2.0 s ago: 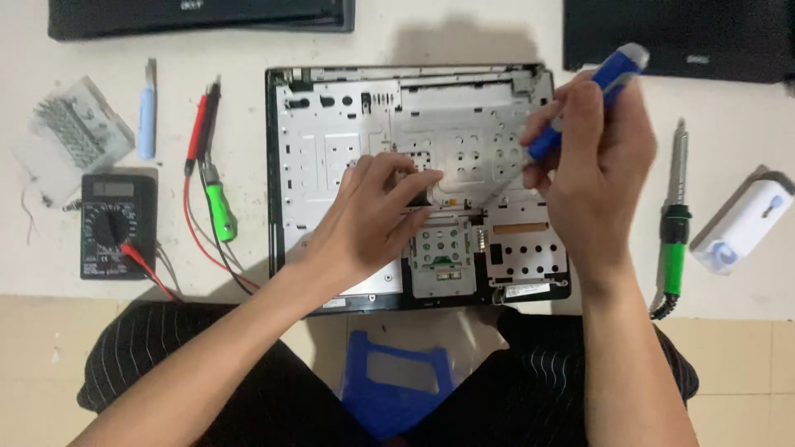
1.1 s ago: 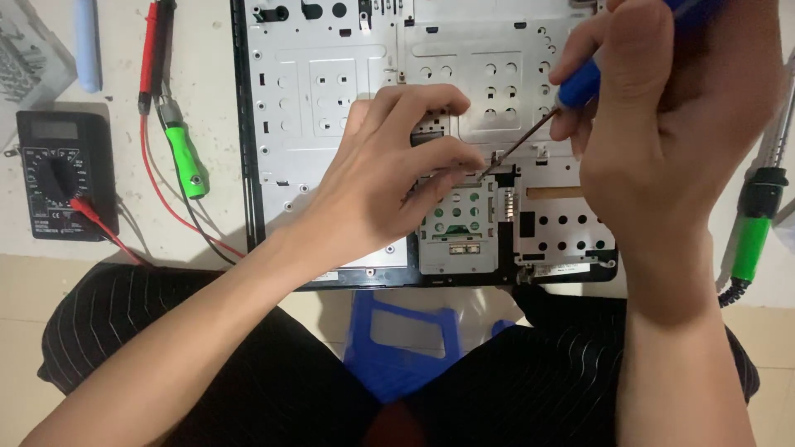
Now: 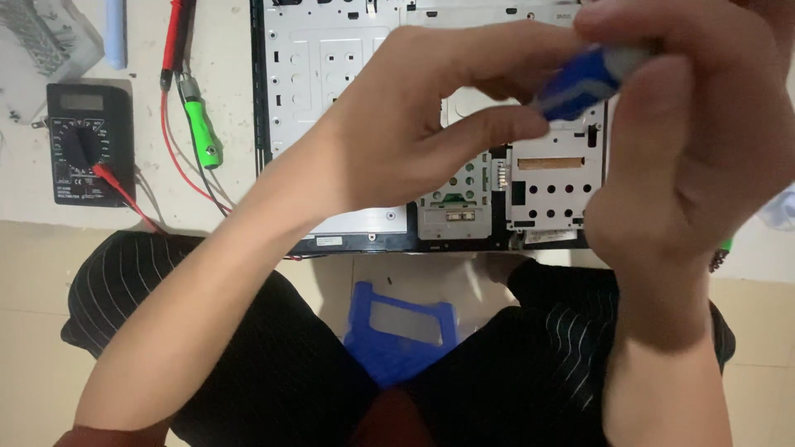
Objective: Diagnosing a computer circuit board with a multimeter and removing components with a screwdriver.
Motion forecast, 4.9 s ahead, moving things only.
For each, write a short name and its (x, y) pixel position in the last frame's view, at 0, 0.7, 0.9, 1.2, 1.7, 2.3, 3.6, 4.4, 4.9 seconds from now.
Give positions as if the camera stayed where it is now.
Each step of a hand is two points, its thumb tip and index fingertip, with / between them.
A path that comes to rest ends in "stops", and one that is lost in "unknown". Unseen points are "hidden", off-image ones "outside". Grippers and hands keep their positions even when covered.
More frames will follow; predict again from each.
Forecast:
blue and grey screwdriver: (574, 89) (564, 95) (557, 94) (564, 84) (559, 85) (579, 92) (602, 76) (588, 89) (596, 91)
left hand: (543, 113)/(600, 43) (558, 164)/(581, 41) (572, 144)/(565, 92) (559, 127)/(597, 70) (563, 146)/(561, 95) (456, 128)/(483, 124) (213, 88)/(220, 66) outside outside
right hand: (560, 109)/(596, 41) (637, 54)/outside (580, 85)/(574, 18) (673, 42)/outside (585, 84)/(583, 9) (590, 52)/outside (675, 34)/(653, 23) (635, 41)/(640, 24) (641, 40)/(657, 20)

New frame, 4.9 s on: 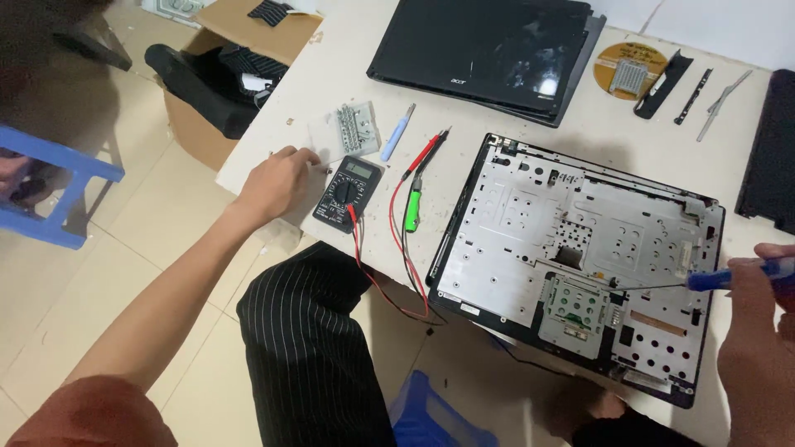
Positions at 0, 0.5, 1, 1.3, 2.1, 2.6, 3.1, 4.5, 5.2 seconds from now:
blue and grey screwdriver: (711, 282) (710, 282) (707, 280) (704, 279) (705, 281) (747, 270) (681, 260) (666, 226) (661, 242)
left hand: (305, 167)/(314, 162) (294, 182)/(308, 161) (308, 177)/(319, 169) (305, 139)/(309, 123) (288, 120)/(297, 113) (498, 254)/(519, 245) (566, 274)/(571, 272) (558, 270)/(574, 270) (562, 269)/(577, 272)
right hand: (747, 264)/(759, 256) (743, 265)/(772, 248) (739, 264)/(783, 244) (735, 264)/(773, 245) (738, 267)/(780, 247) (769, 258)/outside (692, 255)/(754, 234) (694, 198)/(734, 182) (659, 233)/(709, 208)

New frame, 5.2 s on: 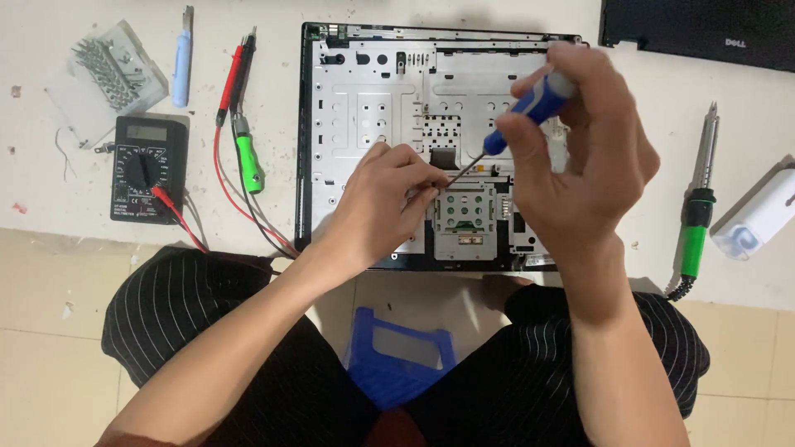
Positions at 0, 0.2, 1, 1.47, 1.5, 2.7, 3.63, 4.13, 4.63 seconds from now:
blue and grey screwdriver: (509, 129) (494, 148) (495, 143) (501, 140) (503, 140) (504, 146) (597, 158) (593, 161) (589, 166)
left hand: (432, 185)/(447, 183) (434, 176)/(452, 163) (510, 174)/(514, 126) (502, 190)/(526, 105) (492, 182)/(521, 114) (422, 164)/(453, 156) (119, 69)/(125, 53) (36, 85)/(32, 69) outside
right hand: (504, 117)/(555, 59) (488, 159)/(518, 100) (514, 117)/(532, 65) (531, 128)/(534, 67) (545, 125)/(521, 75) (493, 151)/(536, 100) (658, 140)/(620, 141) unknown

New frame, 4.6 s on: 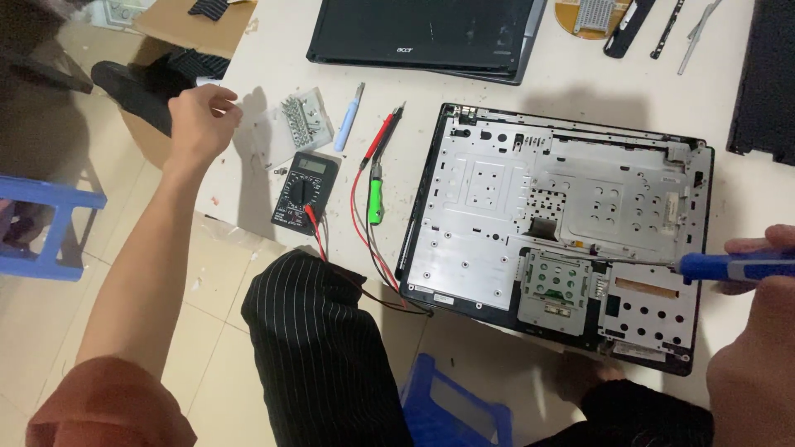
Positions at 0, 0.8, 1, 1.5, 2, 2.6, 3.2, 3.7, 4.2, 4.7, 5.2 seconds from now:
blue and grey screwdriver: (704, 267) (604, 289) (595, 283) (597, 283) (629, 332) (619, 326) (620, 320) (609, 338) (601, 372) (598, 326) (580, 337)
left hand: (234, 114)/(238, 101) (530, 327)/(539, 310) (530, 322)/(535, 310) (535, 332)/(539, 303) (523, 320)/(537, 301) (532, 332)/(534, 308) (536, 332)/(535, 307) (536, 331)/(534, 308) (534, 329)/(534, 308) (568, 361)/(593, 308) (574, 364)/(569, 326)
right hand: (794, 265)/(757, 252) (595, 289)/(635, 254) (580, 284)/(620, 255) (583, 283)/(623, 256) (636, 315)/(701, 299) (621, 314)/(673, 296) (619, 309)/(673, 290) (603, 328)/(651, 317) (638, 401)/(624, 344) (660, 318)/(611, 309) (596, 321)/(614, 295)

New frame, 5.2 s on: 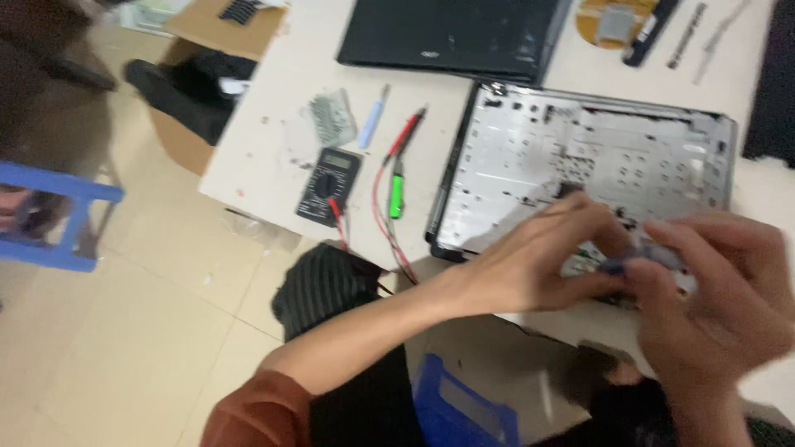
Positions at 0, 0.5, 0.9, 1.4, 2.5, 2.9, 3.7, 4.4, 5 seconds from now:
blue and grey screwdriver: (627, 262) (635, 259) (642, 258) (642, 264) (654, 249) (634, 250) (656, 260) (703, 261) (716, 261)
left hand: (625, 282)/(618, 252) (626, 278)/(633, 250) (623, 290)/(660, 232) (643, 310)/(671, 242) (638, 283)/(671, 226) (638, 282)/(655, 226) (559, 244)/(582, 243) (479, 203)/(497, 197) (284, 122)/(288, 108)
right hand: (643, 247)/(659, 225) (621, 276)/(650, 228) (658, 263)/(685, 214) (633, 257)/(678, 267) (701, 245)/(700, 210) (660, 242)/(672, 227) (648, 244)/(688, 242) (749, 252)/outside (750, 240)/outside

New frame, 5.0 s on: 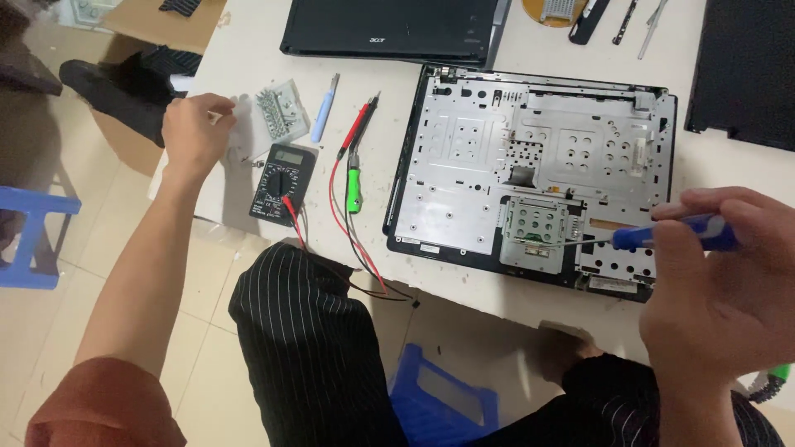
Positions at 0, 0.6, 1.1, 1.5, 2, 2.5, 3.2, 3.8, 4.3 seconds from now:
blue and grey screwdriver: (641, 237) (647, 235) (640, 237) (614, 228) stops
left hand: (229, 119)/(232, 104) (212, 105)/(219, 98) (511, 253)/(532, 247) (540, 251)/(558, 255) stops
right hand: (673, 214)/(732, 213) (676, 205)/(733, 209) (652, 212)/(678, 194) (616, 203)/(643, 188) (617, 200)/(641, 184) (607, 200)/(632, 186) (607, 199)/(635, 187) (612, 206)/(642, 185) (607, 202)/(639, 186)

